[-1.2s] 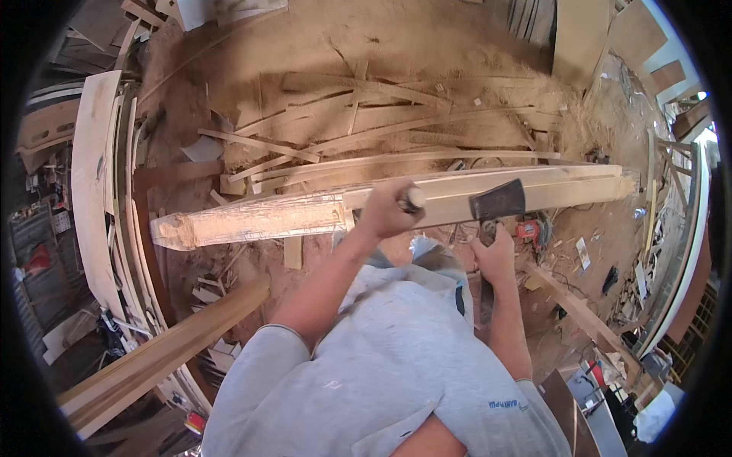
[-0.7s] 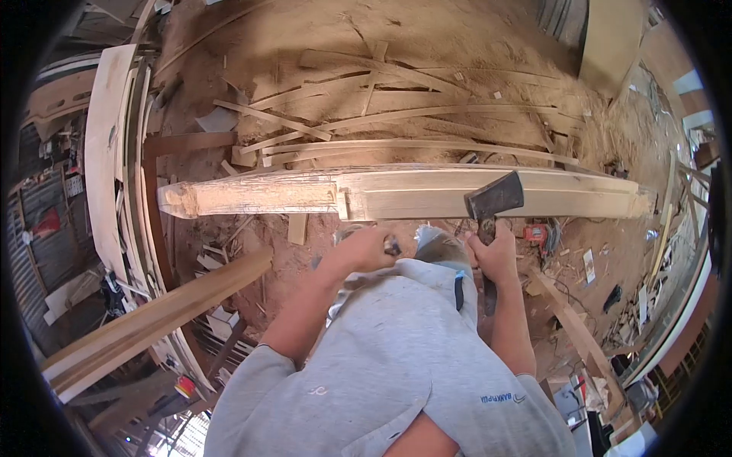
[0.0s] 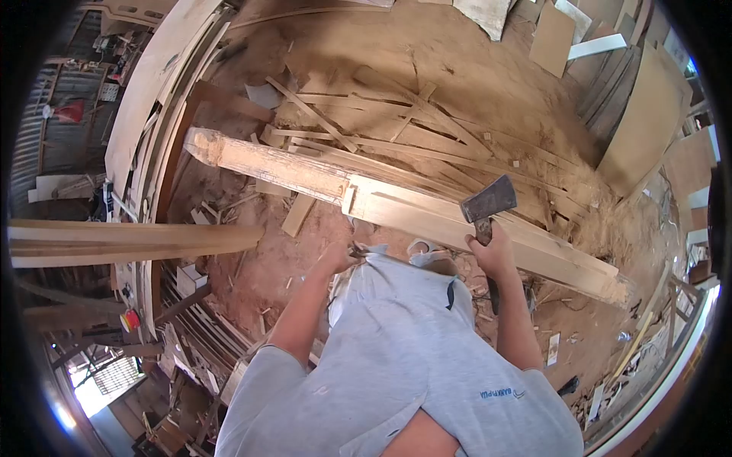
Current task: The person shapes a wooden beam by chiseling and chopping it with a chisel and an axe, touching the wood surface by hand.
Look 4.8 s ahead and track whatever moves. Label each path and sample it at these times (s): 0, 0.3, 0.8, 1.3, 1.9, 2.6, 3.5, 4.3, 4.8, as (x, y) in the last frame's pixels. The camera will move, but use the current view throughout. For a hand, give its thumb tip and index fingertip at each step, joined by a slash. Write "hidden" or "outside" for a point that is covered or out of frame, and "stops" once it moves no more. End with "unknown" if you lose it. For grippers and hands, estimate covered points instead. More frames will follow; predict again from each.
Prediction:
axe with dark steel head: (485, 226) (483, 227) (470, 254) (442, 258) (439, 266) (445, 230) (466, 229) (472, 220) (466, 216)
wide-bladed chisel: (353, 251) (354, 243) (314, 229) (320, 226) (313, 212) (419, 284) (446, 272) (458, 267) (454, 264)
left hand: (363, 261)/(354, 249) (377, 249)/(370, 234) (341, 235)/(356, 204) (342, 234)/(361, 206) (334, 233)/(340, 224) (373, 215)/(370, 194) (352, 183)/(343, 182) (348, 177)/(340, 176) (355, 176)/(340, 180)
right hand: (469, 237)/(482, 235) (466, 236)/(480, 236) (452, 255)/(466, 262) (422, 259)/(435, 269) (413, 263)/(433, 270) (421, 228)/(437, 226) (439, 234)/(452, 230) (446, 230)/(461, 226) (440, 227)/(456, 222)

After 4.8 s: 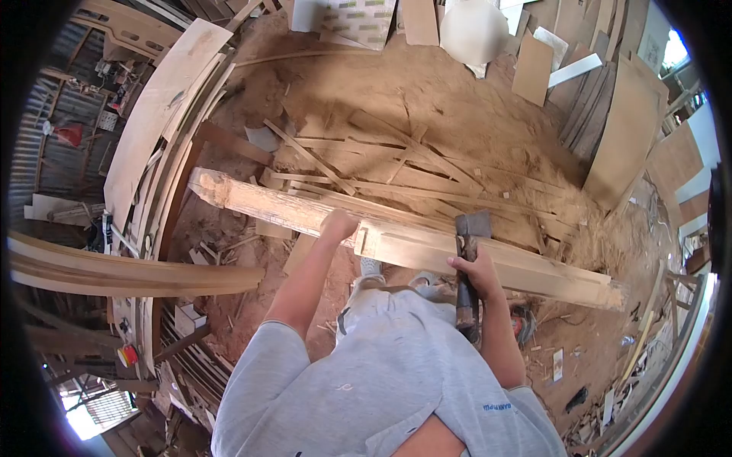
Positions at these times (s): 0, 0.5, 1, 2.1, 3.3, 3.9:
axe with dark steel head: (471, 248) (462, 245) (407, 233) (413, 265) (439, 393) (372, 449)
wide-bladed chisel: (464, 290) (463, 288) (428, 275) (397, 307) (407, 391) (354, 438)
left hand: (365, 219)/(351, 223) (376, 269)/(377, 241) (371, 278)/(371, 251) (360, 271)/(372, 253) (423, 279)/(449, 277) (450, 361)/(459, 353)
right hand: (450, 260)/(462, 254) (445, 254)/(453, 247) (394, 250)/(404, 243) (385, 275)/(403, 265) (429, 380)/(440, 382) (378, 443)/(378, 441)

